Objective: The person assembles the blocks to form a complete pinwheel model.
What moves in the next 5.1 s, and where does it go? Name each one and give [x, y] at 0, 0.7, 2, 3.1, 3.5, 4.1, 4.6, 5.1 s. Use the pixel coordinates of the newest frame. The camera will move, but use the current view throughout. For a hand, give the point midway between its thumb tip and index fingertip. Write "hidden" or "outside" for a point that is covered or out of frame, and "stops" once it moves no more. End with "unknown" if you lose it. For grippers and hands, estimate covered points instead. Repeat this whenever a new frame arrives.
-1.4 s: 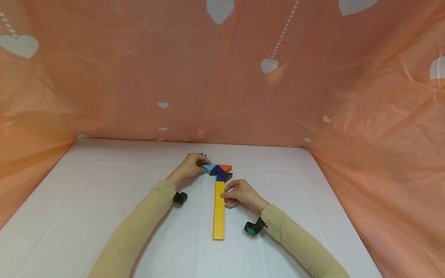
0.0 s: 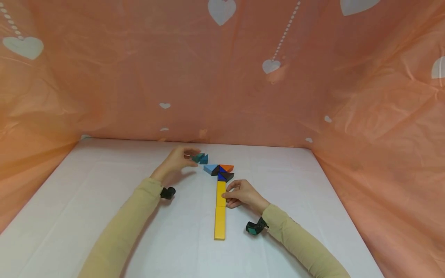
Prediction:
cerulean blue triangular block: [204, 160] [204, 160] [203, 160] [194, 158] [196, 163] [203, 178] [205, 181] [206, 183]
left hand: [197, 159] [203, 156] [202, 160] [195, 154] [196, 164] [203, 178] [205, 183] [202, 183]

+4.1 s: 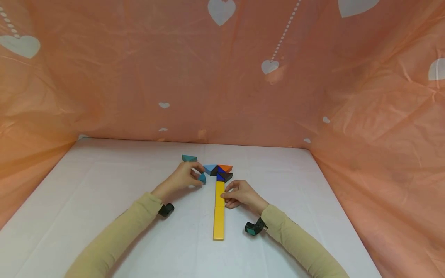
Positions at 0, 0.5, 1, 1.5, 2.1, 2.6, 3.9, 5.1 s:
cerulean blue triangular block: [202, 178] [205, 181] [205, 183] [208, 182] [210, 180] [212, 179] [213, 179] [210, 182]

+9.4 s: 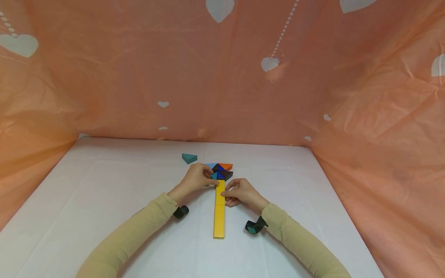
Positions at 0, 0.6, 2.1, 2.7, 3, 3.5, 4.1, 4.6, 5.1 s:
left hand: [213, 180] [206, 179] [208, 178] [210, 177] [209, 176] [208, 174] [208, 174] [199, 163] [188, 158]

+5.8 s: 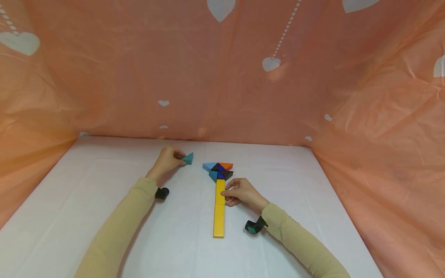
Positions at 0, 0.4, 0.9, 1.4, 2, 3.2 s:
teal green triangular block: [188, 158] [189, 161] [199, 179] [206, 181] [210, 180] [211, 179]
left hand: [183, 160] [183, 162] [194, 180] [201, 185] [206, 184] [207, 183]

